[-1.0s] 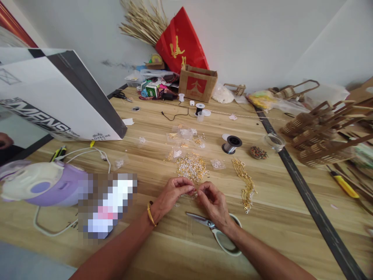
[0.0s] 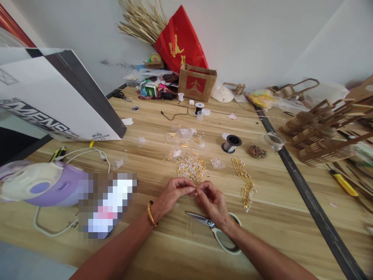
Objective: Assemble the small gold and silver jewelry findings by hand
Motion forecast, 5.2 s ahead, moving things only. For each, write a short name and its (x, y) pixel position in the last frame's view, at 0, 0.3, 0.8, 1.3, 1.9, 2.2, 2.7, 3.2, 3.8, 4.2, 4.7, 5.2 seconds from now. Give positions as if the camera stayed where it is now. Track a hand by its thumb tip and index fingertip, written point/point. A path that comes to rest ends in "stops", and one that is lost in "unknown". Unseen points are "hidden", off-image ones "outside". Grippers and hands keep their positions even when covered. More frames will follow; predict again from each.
left hand: (195, 190)/(195, 189) (195, 191)/(195, 189) (197, 191)/(195, 189) (198, 191)/(196, 190) (197, 190)/(195, 190) (195, 188)/(195, 189) (194, 186)/(193, 187) (193, 183)/(193, 186) (194, 185)/(195, 187) (195, 186)/(197, 186) (198, 190)/(199, 189) (199, 189)/(197, 190)
right hand: (197, 190)/(198, 194) (197, 190)/(197, 194) (197, 190)/(196, 192) (197, 190)/(197, 193) (196, 190)/(196, 192) (197, 190)/(197, 192) (196, 191)/(195, 191) (196, 191)/(195, 187) (196, 189)/(195, 189) stops

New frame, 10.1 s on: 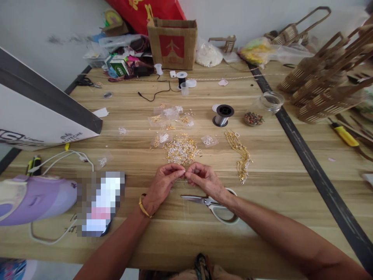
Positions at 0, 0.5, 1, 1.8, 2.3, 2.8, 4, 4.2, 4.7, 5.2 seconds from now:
left hand: (186, 172)/(184, 170) (185, 174)/(184, 172) (185, 173)/(183, 170) (186, 173)/(184, 172) (185, 172)/(185, 174) (186, 173)/(184, 176) (184, 172)/(184, 174) (184, 173)/(184, 174) (178, 169)/(177, 172) (176, 167)/(175, 171)
right hand: (186, 174)/(190, 177) (186, 174)/(189, 177) (186, 174)/(189, 178) (186, 174)/(189, 178) (186, 174)/(189, 178) (185, 176)/(189, 179) (185, 179)/(184, 170) (183, 184)/(182, 173) (183, 180)/(183, 175) (183, 178)/(182, 175)

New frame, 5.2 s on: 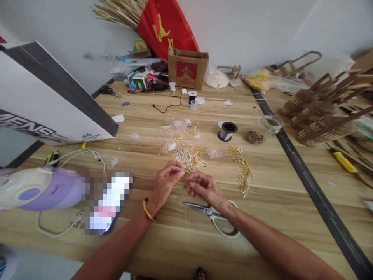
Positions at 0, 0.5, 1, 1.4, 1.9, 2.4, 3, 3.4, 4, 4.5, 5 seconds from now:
thin clear beading thread with beads: (184, 185) (188, 186) (189, 187) (188, 188) (189, 187) (189, 186) (191, 186) (193, 185) (195, 186) stops
left hand: (184, 173)/(182, 176) (190, 179)/(188, 182) (190, 180)/(190, 183) (190, 180)/(190, 182) (190, 179)/(188, 182) (189, 179)/(189, 181) (188, 180)/(192, 179) (190, 185)/(194, 187) (194, 188)/(196, 189) stops
right hand: (189, 183)/(188, 181) (192, 182)/(190, 179) (189, 184)/(190, 182) (190, 181)/(191, 184) (190, 182)/(192, 184) (190, 181)/(192, 183) (198, 173)/(199, 176) (201, 171)/(201, 176) (198, 175)/(199, 179) (200, 173)/(200, 176) (204, 171)/(204, 175)

